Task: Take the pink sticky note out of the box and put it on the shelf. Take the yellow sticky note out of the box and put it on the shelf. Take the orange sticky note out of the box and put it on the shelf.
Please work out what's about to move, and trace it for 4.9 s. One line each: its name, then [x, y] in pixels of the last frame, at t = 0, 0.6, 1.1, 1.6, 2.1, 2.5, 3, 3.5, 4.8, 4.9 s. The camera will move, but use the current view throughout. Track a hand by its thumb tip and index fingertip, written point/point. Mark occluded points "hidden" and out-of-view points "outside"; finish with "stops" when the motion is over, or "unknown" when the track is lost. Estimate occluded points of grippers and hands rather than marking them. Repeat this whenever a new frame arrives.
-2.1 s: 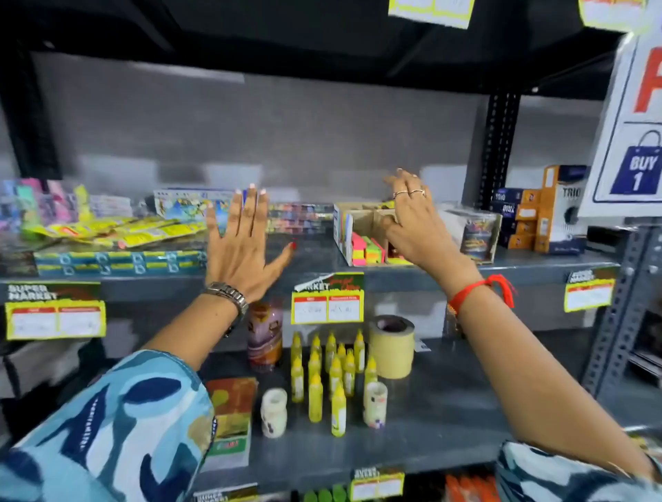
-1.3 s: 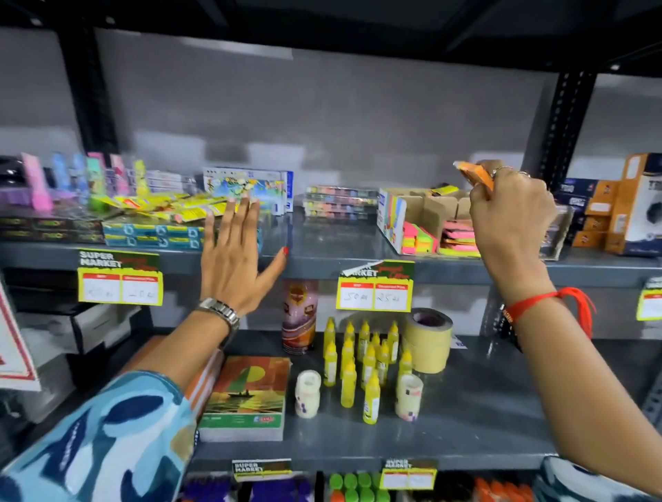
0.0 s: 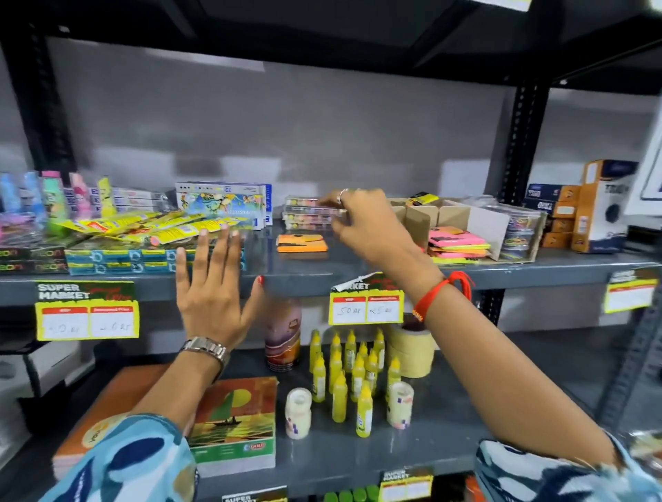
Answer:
pink sticky note pad: [456, 238] [447, 243] [407, 181] [333, 253] [348, 257] stops
yellow sticky note pad: hidden hidden hidden [457, 241] [448, 246] [441, 250] [422, 180] [275, 253] [291, 258] [291, 258]
orange sticky note pad: hidden hidden hidden hidden hidden hidden hidden [452, 241] [447, 243] [454, 212]
right hand: [336, 215]/[325, 204] [459, 250]/[448, 234] [426, 188]/[422, 170] [357, 251]/[352, 247] [429, 217]/[418, 199] [456, 254]/[450, 244] [444, 187]/[442, 179] [300, 268]/[285, 273] [465, 242]/[466, 234] [472, 212]/[474, 209]

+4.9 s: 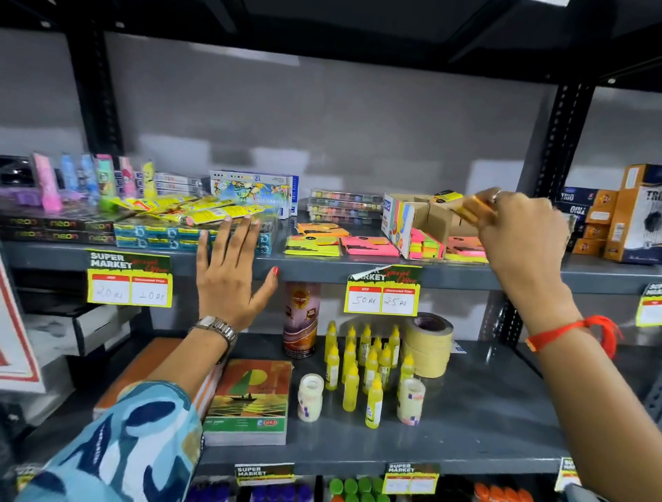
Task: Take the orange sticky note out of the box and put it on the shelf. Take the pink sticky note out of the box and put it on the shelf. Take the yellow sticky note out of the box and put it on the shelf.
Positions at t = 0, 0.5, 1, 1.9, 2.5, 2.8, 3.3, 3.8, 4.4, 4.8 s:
orange sticky note pad: [476, 210] [316, 210] [317, 226] stops
pink sticky note pad: [467, 245] [467, 245] [467, 245] [466, 245] [345, 233] [349, 238] [368, 240] stops
yellow sticky note pad: hidden hidden hidden [464, 254] [464, 254] [464, 254] [466, 252] [468, 250] [459, 252] [394, 185]
right hand: [495, 211]/[497, 208] [331, 202]/[325, 200] [353, 213]/[346, 206] [444, 239]/[476, 230] [330, 235]/[360, 233] [337, 232]/[371, 230] [442, 208]/[447, 208] [458, 252]/[476, 243] [442, 245]/[476, 243] [374, 187]/[404, 188]

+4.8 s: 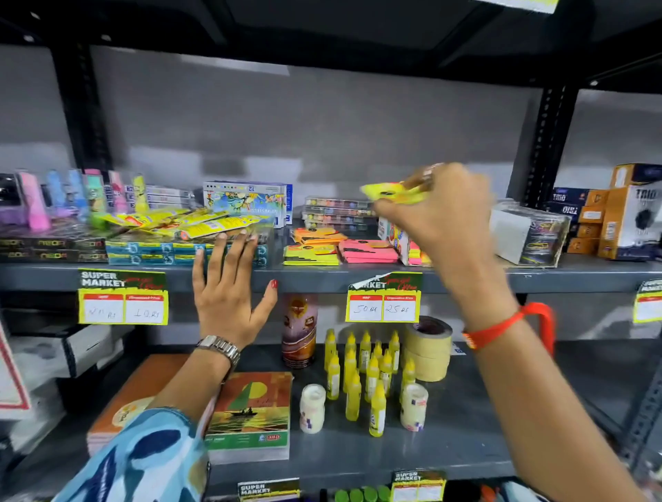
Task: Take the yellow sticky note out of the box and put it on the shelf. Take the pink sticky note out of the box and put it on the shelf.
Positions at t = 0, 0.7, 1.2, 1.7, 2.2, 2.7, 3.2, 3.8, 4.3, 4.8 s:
pink sticky note pad: [368, 257] [368, 257] [368, 257] [368, 257] [368, 257] [368, 257] [368, 257] [368, 257] [358, 260] [357, 228]
yellow sticky note pad: [311, 255] [311, 255] [292, 260] [351, 197] [482, 236] [453, 250] [454, 253] [472, 256] stops
pink sticky note pad: [366, 247] [366, 247] [366, 247] [366, 247] [366, 247] [366, 247] [366, 247] [360, 250] [347, 253] [354, 223]
yellow sticky note pad: [392, 193] [289, 245] [291, 255] [352, 189] [482, 229] [454, 244] [455, 247] [470, 251] stops
left hand: [272, 270]/[251, 233] [272, 272]/[251, 233] [272, 271]/[250, 234] [270, 271]/[248, 234] [277, 266]/[247, 230] [277, 267]/[248, 232] [277, 267]/[248, 232] [275, 268]/[248, 234] [275, 269]/[250, 234] [302, 279]/[280, 237]
right hand: [372, 196]/[401, 195] [271, 252]/[309, 243] [272, 270]/[306, 258] [353, 207]/[363, 188] [462, 238]/[482, 228] [444, 241]/[460, 251] [471, 255]/[471, 249] [335, 254]/[354, 241] [326, 260]/[341, 247] [331, 236]/[358, 203]

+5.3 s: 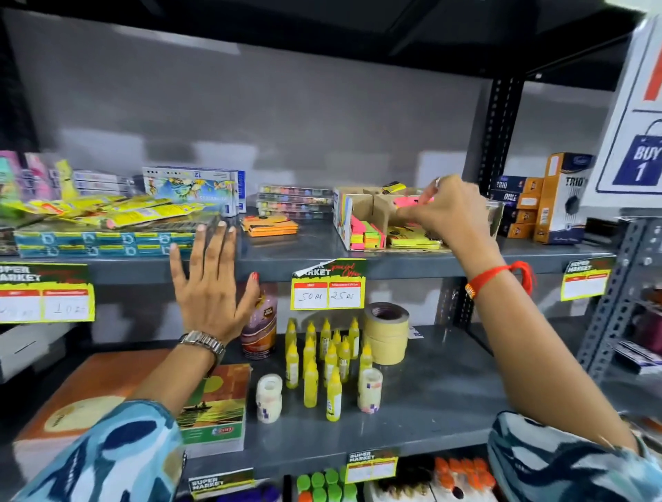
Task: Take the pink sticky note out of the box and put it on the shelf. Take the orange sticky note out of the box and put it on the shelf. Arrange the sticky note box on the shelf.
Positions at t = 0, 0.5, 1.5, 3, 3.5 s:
orange sticky note pad: [271, 230] [271, 230] [253, 226] [403, 214] [403, 214]
pink sticky note pad: [409, 205] [409, 236] stops
orange sticky note pad: [267, 221] [267, 221] [249, 219] [403, 209] [403, 209]
pink sticky note pad: [408, 201] [404, 228] stops
left hand: [252, 266]/[225, 223] [251, 266]/[227, 224] [252, 267]/[231, 231] [255, 272]/[230, 232] [316, 202]/[285, 165]
right hand: [393, 208]/[422, 209] [403, 207]/[400, 229] [241, 227]/[265, 215] [404, 188]/[409, 222] [440, 181]/[430, 194]

